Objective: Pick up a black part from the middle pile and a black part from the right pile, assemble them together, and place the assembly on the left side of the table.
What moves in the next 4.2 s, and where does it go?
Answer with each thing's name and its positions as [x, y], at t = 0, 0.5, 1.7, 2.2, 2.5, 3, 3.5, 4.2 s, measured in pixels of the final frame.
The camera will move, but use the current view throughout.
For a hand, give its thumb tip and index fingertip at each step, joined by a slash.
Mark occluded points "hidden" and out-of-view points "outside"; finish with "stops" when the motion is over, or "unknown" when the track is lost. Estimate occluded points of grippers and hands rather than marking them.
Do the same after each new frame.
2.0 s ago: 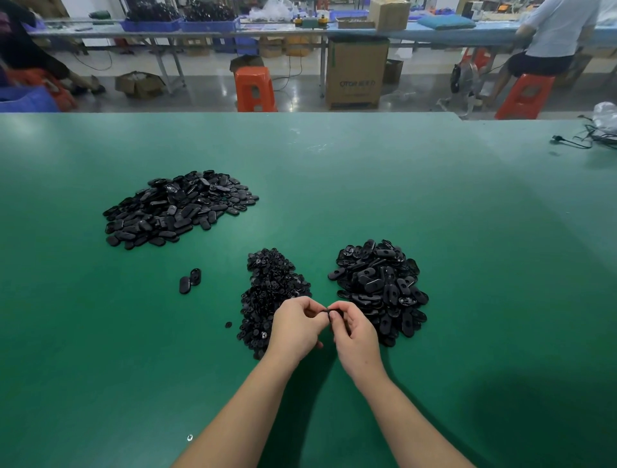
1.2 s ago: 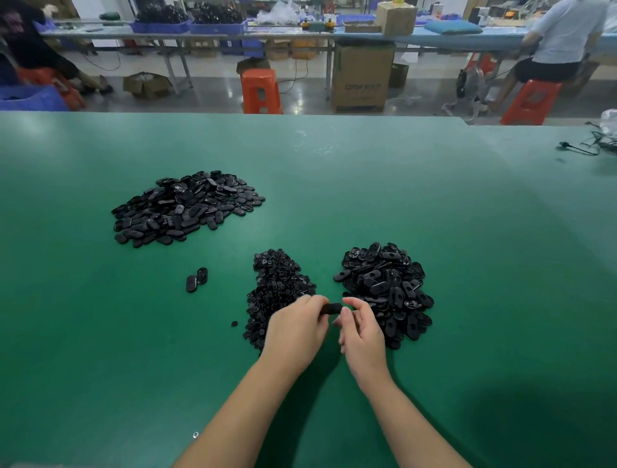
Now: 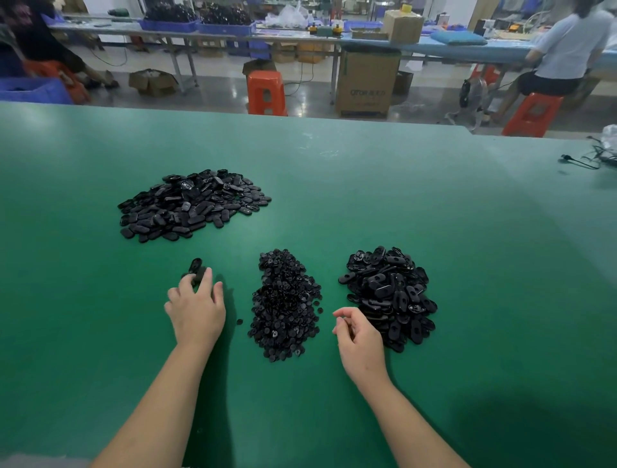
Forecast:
small black round button: [239, 321] hidden hidden hidden hidden hidden hidden [312, 291]
left hand: [215, 285]/[207, 276] [234, 315]/[244, 301] [247, 308]/[243, 311] [247, 308]/[243, 310] [247, 307]/[243, 311] [238, 305]/[235, 310] [231, 306]/[237, 303] [310, 297]/[310, 289]
right hand: [339, 321]/[332, 320] [342, 286]/[338, 281] [344, 295]/[347, 297] [357, 289]/[356, 293] [360, 282]/[359, 279] [334, 306]/[334, 305] [344, 308]/[336, 306] [337, 314]/[331, 307]

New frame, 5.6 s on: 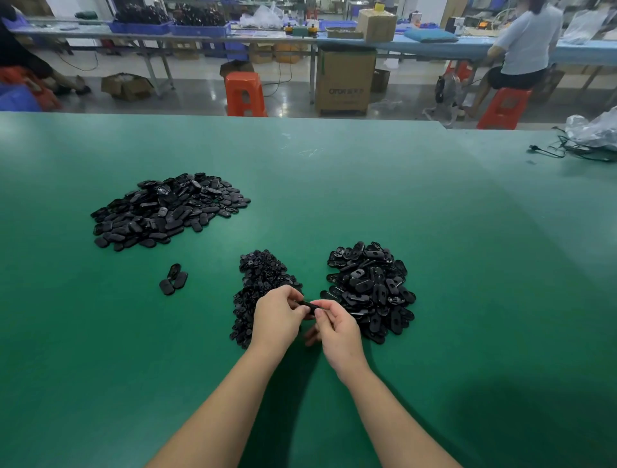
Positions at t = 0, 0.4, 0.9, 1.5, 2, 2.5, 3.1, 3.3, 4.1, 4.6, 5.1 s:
black oval plastic shell: [309, 307] [313, 309] [317, 309] [317, 310] [319, 308] [319, 309] [318, 309] [319, 308] [298, 305] [196, 297] [169, 288]
left hand: [305, 306]/[302, 300] [311, 312]/[305, 311] [309, 313]/[309, 313] [309, 311]/[309, 312] [311, 309]/[311, 310] [309, 311]/[310, 311] [310, 312]/[308, 312] [313, 309]/[311, 309] [295, 307]/[296, 295] [202, 301]/[188, 302] [206, 299]/[174, 288]
right hand: [318, 313]/[310, 309] [318, 313]/[309, 310] [318, 313]/[311, 311] [319, 313]/[312, 311] [318, 312]/[313, 309] [317, 313]/[312, 310] [318, 313]/[311, 310] [318, 312]/[312, 308] [321, 307]/[315, 296] [312, 318]/[303, 315] [312, 309]/[304, 305]

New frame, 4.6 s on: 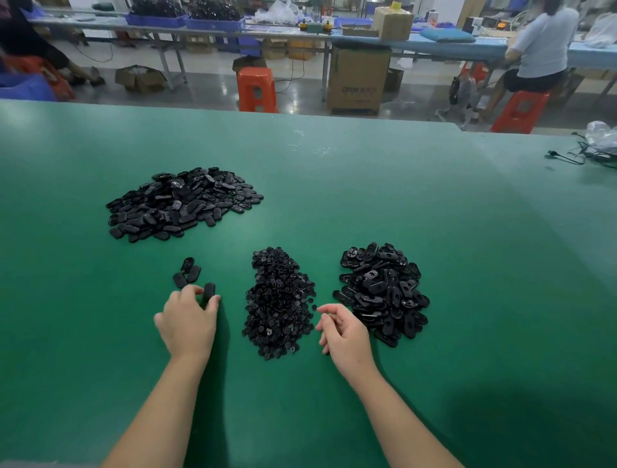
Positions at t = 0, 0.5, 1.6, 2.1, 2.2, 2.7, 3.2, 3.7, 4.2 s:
black oval plastic shell: [209, 291] [183, 281] stops
black oval plastic shell: hidden hidden hidden [332, 287] [331, 294] [329, 306] [329, 305] [335, 301] [341, 307]
left hand: [215, 296]/[201, 296] [218, 294]/[187, 281] [236, 305]/[241, 297] [231, 302]/[231, 306] [229, 304]/[229, 308] [235, 300]/[232, 307] [218, 293]/[222, 290] [318, 296]/[325, 294] [329, 294]/[337, 294]
right hand: [324, 318]/[316, 315] [325, 308]/[317, 305] [340, 298]/[336, 288] [340, 286]/[329, 282] [335, 293]/[330, 288] [330, 306]/[332, 303] [334, 306]/[329, 298] [335, 308]/[336, 312] [334, 305]/[325, 314]

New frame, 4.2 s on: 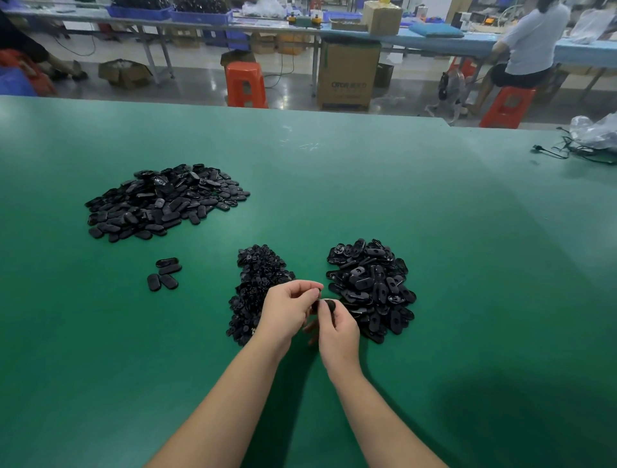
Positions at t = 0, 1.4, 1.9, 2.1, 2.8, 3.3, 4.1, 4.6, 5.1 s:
black oval plastic shell: [327, 305] [319, 304] [318, 301] [319, 300] [321, 305] [321, 306] [247, 274] [210, 278] [175, 282]
left hand: [314, 292]/[322, 291] [309, 302]/[312, 303] [315, 300]/[311, 295] [318, 302]/[313, 301] [311, 305]/[313, 306] [313, 304]/[315, 304] [247, 281]/[240, 271] [194, 295]/[189, 286] [187, 306]/[181, 294]

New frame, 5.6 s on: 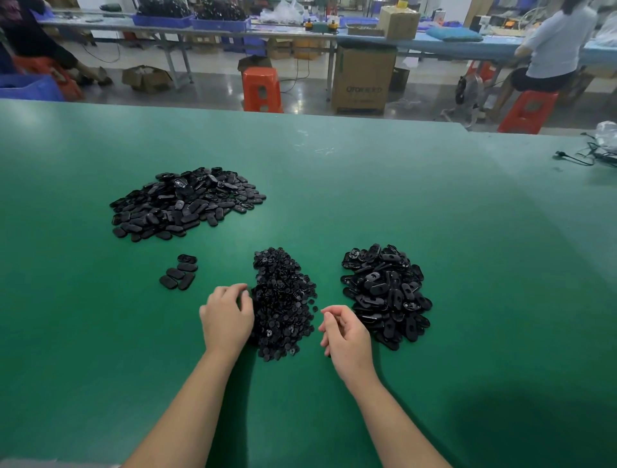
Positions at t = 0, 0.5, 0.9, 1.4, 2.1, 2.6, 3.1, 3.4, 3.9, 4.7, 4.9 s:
black oval plastic shell: hidden hidden hidden [384, 282] [324, 308] [325, 313] [322, 315] [321, 314] [321, 315] [329, 308] [337, 306]
left hand: [241, 294]/[243, 287] [250, 296]/[255, 286] [245, 295]/[253, 288] [249, 298]/[254, 290] [251, 295]/[255, 294] [234, 293]/[243, 288] [243, 295]/[246, 293] [238, 300]/[246, 291] [231, 302]/[241, 290] [239, 295]/[241, 299] [236, 293]/[240, 295]
right hand: [327, 315]/[319, 318] [350, 283]/[352, 275] [387, 288]/[379, 274] [378, 280]/[380, 282] [328, 308]/[324, 305] [326, 313]/[325, 312] [325, 314]/[323, 312] [323, 315]/[322, 313] [323, 315]/[321, 314] [330, 316]/[335, 293] [335, 316]/[338, 296]

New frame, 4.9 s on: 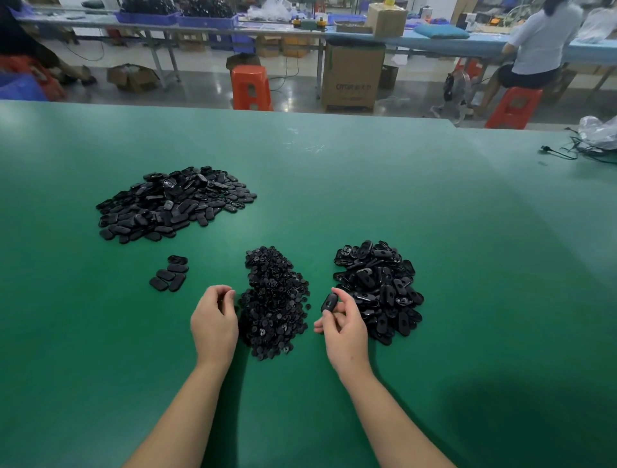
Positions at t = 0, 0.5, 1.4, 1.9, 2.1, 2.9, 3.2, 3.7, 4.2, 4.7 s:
left hand: [228, 293]/[232, 294] [295, 296]/[299, 291] [316, 302]/[323, 300] [317, 304]/[322, 301] [323, 308]/[330, 305] [320, 301]/[324, 301] [322, 301]/[321, 300] [319, 307]/[321, 306] stops
right hand: [328, 312]/[330, 293] [334, 306]/[336, 298] [330, 306]/[331, 307] [339, 304]/[335, 303] [335, 303]/[330, 307] [334, 305]/[328, 305] [335, 304]/[328, 302] [328, 307]/[322, 302] stops

